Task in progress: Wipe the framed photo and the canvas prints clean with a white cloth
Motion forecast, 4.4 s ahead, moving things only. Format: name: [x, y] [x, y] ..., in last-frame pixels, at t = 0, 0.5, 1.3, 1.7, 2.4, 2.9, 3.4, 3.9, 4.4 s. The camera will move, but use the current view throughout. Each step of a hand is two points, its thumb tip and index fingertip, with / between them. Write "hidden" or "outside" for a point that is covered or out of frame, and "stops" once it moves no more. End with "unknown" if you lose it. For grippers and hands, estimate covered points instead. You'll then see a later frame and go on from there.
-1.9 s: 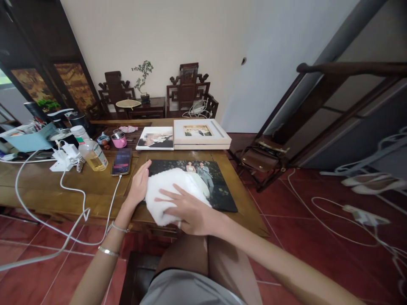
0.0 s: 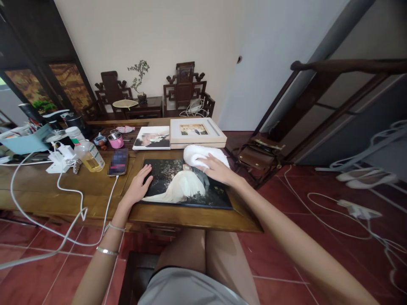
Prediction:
white cloth: [206, 158] [215, 197] [215, 200] [202, 158] [209, 161] [192, 197] [196, 158] [189, 181] [187, 179]
right hand: [198, 166]/[192, 164] [219, 221]/[213, 224] [221, 229]/[209, 231] [193, 165]/[187, 165] [200, 171]/[194, 168] [199, 222]/[181, 218] [185, 167]/[181, 163] [192, 201]/[178, 198] [184, 200]/[172, 197]

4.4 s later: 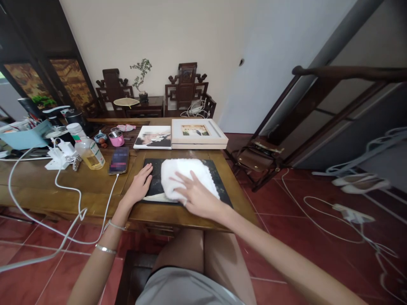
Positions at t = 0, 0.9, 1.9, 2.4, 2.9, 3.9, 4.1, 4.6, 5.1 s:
white cloth: [188, 180] [181, 191] [178, 194] [166, 158] [210, 160] [206, 164] [210, 192] [206, 158] [213, 200]
right hand: [184, 200]/[172, 197] [180, 217]/[166, 213] [183, 219]/[169, 217] [152, 161]/[149, 159] [198, 164]/[194, 161] [197, 176]/[191, 173] [210, 217]/[200, 218] [197, 169]/[192, 165] [227, 230]/[207, 230]

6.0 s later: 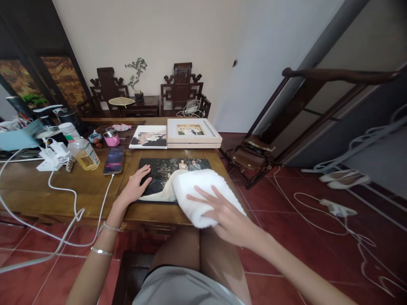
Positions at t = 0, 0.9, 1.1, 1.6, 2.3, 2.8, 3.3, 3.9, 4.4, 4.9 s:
white cloth: [206, 197] [205, 192] [202, 162] [214, 206] [203, 175] [187, 164] [189, 198] [176, 165] [179, 178] [172, 179]
right hand: [222, 225]/[198, 224] [222, 221]/[199, 218] [203, 177]/[189, 171] [232, 241]/[203, 236] [204, 194]/[186, 189] [185, 177]/[172, 171] [192, 227]/[173, 220] [171, 180]/[158, 174] [181, 199]/[164, 193] [170, 199]/[155, 193]

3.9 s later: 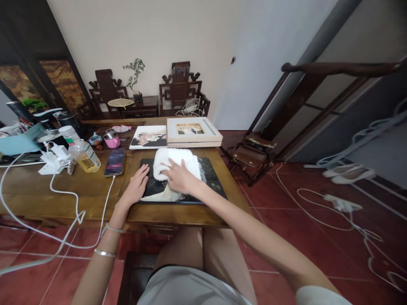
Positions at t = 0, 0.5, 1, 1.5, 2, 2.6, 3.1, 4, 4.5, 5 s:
white cloth: [177, 164] [180, 178] [174, 179] [202, 167] [179, 196] [176, 158] [195, 153] [203, 157] [215, 195] [203, 156]
right hand: [172, 180]/[159, 174] [183, 199]/[166, 193] [172, 199]/[157, 193] [197, 182]/[185, 175] [186, 227]/[166, 226] [168, 168]/[159, 163] [190, 162]/[180, 159] [205, 169]/[192, 167] [229, 225]/[208, 223] [205, 166]/[194, 165]

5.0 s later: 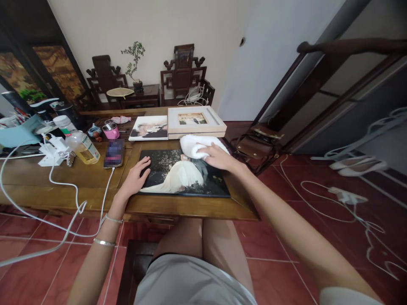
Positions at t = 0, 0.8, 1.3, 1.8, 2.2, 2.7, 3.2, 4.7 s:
white cloth: [204, 147] [203, 167] [203, 170] [193, 154] [195, 166] [194, 159] [192, 177] [184, 147]
right hand: [206, 158]/[194, 157] [211, 186]/[193, 183] [203, 191]/[186, 187] [193, 168]/[178, 163] [194, 186]/[178, 181] [193, 176]/[178, 170] [194, 201]/[175, 195] [179, 157]/[168, 151]

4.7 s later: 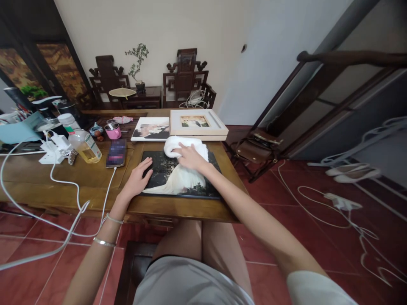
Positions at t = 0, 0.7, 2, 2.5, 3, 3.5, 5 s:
white cloth: [186, 148] [196, 162] hidden [210, 155] [208, 179] [210, 155] [208, 187]
right hand: [181, 158]/[171, 152] [190, 178]/[177, 173] unknown

